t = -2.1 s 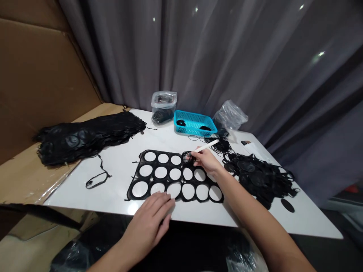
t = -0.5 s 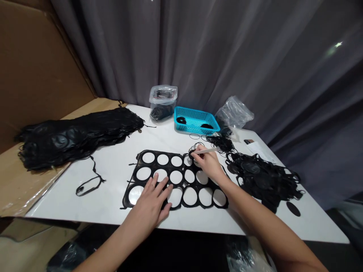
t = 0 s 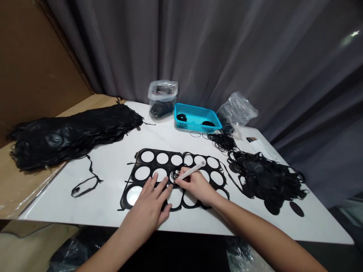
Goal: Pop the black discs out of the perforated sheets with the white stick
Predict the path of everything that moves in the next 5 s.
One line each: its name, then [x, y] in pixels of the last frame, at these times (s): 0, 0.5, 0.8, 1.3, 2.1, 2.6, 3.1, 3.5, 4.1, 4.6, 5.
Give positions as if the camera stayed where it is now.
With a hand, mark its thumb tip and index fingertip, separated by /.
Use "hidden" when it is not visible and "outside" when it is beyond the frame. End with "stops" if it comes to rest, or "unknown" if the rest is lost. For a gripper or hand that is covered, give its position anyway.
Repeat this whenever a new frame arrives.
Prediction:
white stick: [191, 171] [190, 172] [183, 196] [217, 138] [200, 155] [189, 155] [189, 158] [189, 162] [193, 158] [193, 161] [197, 159]
bunch of thin black rings: [176, 175] [176, 175] [177, 175] [197, 147] [183, 161] [179, 153] [179, 155] [179, 155] [181, 153] [180, 152] [186, 148]
left hand: [167, 202]/[175, 186] [167, 201]/[174, 186] [167, 201]/[175, 186] [167, 200]/[173, 185] [176, 157]/[178, 142] [168, 180]/[174, 168] [169, 180]/[174, 167] [169, 180]/[174, 167] [169, 180]/[175, 166] stops
right hand: [177, 180]/[182, 182] [177, 180]/[181, 184] [176, 188]/[176, 193] [199, 143]/[205, 146] [191, 161]/[193, 160] [176, 162]/[180, 165] [177, 163]/[180, 166] [177, 163]/[180, 167] [179, 161]/[182, 165] [178, 161]/[181, 166] [189, 152]/[188, 156]

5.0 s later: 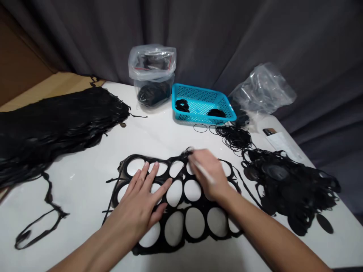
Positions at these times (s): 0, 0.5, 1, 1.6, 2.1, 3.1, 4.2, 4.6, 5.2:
white stick: [204, 172] [195, 139] [171, 165] [169, 171] [188, 126] [140, 167] [177, 187] [170, 194] [142, 197]
bunch of thin black rings: [188, 154] [172, 149] [154, 171] [152, 171] [169, 141] [122, 173] [129, 211] [134, 213] [129, 194]
left hand: [163, 200]/[172, 181] [151, 207]/[151, 182] [150, 205]/[150, 182] [149, 204]/[151, 182] [146, 203]/[146, 181] [129, 207]/[129, 185] [125, 222]/[132, 156] [123, 209]/[129, 188] [118, 244]/[121, 218]
right hand: [193, 160]/[192, 166] [171, 151]/[179, 153] [153, 179]/[161, 179] [152, 183]/[157, 188] [170, 134]/[175, 136] [127, 181]/[134, 184] [128, 232]/[155, 211] [134, 222]/[156, 203] [122, 216]/[125, 221]

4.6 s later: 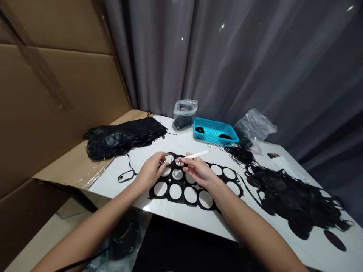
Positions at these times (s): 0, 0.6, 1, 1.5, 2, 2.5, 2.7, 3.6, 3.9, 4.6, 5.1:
white stick: [195, 156] [177, 168] [175, 173] [201, 145] [191, 165] [190, 167] [189, 169] [203, 149] [207, 148] [191, 189] [185, 215]
bunch of thin black rings: [178, 162] [170, 165] [169, 165] [190, 153] [180, 167] [179, 169] [178, 170] [192, 150] [194, 156] [176, 189] [176, 191]
left hand: [170, 165]/[172, 159] [162, 190]/[163, 180] [161, 191]/[163, 180] [158, 186]/[160, 176] [172, 193]/[175, 182] [173, 195]/[177, 183] [173, 195]/[177, 182] [172, 195]/[176, 183] [171, 200]/[174, 188] [170, 218]/[175, 203] [170, 218]/[174, 203]
right hand: [180, 161]/[187, 163] [165, 176]/[167, 179] [164, 177]/[166, 181] [188, 148]/[191, 151] [180, 168]/[184, 171] [178, 175]/[184, 178] [178, 177]/[182, 179] [193, 151]/[195, 155] [191, 153]/[197, 154] [177, 198]/[182, 202] [176, 200]/[176, 206]

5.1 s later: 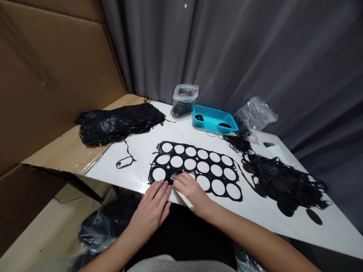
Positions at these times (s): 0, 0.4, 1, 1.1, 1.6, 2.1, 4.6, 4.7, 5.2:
white stick: [184, 198] [199, 140] [172, 173] [172, 173] [177, 161] [220, 148] [263, 129] [271, 126] [253, 170]
bunch of thin black rings: [175, 176] [187, 149] [164, 169] [164, 169] [171, 156] [193, 166] [250, 138] hidden hidden
left hand: [169, 201]/[173, 187] [166, 202]/[172, 189] [153, 199]/[160, 186] [153, 199]/[160, 186] [153, 198]/[158, 186] [183, 177]/[182, 146] [249, 140]/[250, 136] [236, 150]/[238, 149] [220, 184]/[229, 175]
right hand: [175, 185]/[176, 190] [185, 146]/[189, 148] [159, 180]/[165, 184] [159, 180]/[165, 184] [175, 159]/[173, 162] [197, 163]/[204, 161] [253, 128]/[254, 129] [257, 130]/[256, 133] [235, 169]/[237, 172]

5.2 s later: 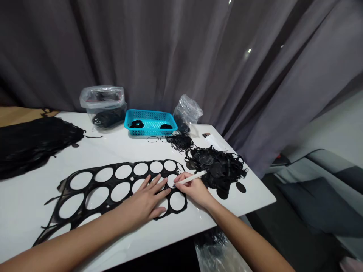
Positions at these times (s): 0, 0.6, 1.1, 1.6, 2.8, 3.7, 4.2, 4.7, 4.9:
white stick: [192, 178] [189, 181] [199, 150] [183, 161] [190, 157] [176, 172] [193, 132] [186, 146] [174, 152]
small bunch of thin black rings: hidden hidden [189, 155] hidden [176, 160] [186, 146] [190, 141] [175, 156] [162, 163]
left hand: [165, 208]/[174, 191] [165, 209]/[174, 191] [165, 210]/[172, 192] [168, 203]/[173, 185] [166, 203]/[172, 186] [166, 205]/[173, 186] [165, 205]/[172, 187] [154, 195]/[155, 177] [152, 196]/[155, 179]
right hand: [176, 184]/[179, 186] [175, 186]/[179, 190] [192, 151]/[192, 155] [171, 168]/[172, 170] [177, 159]/[181, 159] [171, 168]/[170, 171] [192, 139]/[191, 140] [172, 152]/[178, 151] [160, 160]/[167, 160]

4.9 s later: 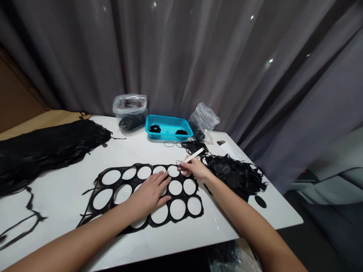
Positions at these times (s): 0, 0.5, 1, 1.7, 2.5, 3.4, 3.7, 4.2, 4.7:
white stick: [192, 156] [185, 160] [189, 164] [180, 182] [171, 166] [168, 170] [185, 137] [167, 163] [157, 169]
small bunch of thin black rings: [180, 165] [170, 174] [175, 172] [167, 173] [158, 174] [158, 170] [175, 145] [154, 175] [146, 175]
left hand: [170, 197]/[172, 180] [168, 177]/[168, 160] [168, 195]/[173, 181] [168, 197]/[173, 180] [157, 202]/[158, 183] [156, 202]/[159, 185] [154, 203]/[159, 187] [149, 169]/[154, 153] [140, 202]/[144, 187]
right hand: [178, 163]/[185, 163] [173, 172]/[177, 173] [175, 169]/[181, 171] [175, 176]/[173, 178] [158, 175]/[163, 178] [164, 168]/[163, 172] [175, 138]/[180, 141] [154, 175]/[160, 173] [145, 179]/[148, 180]

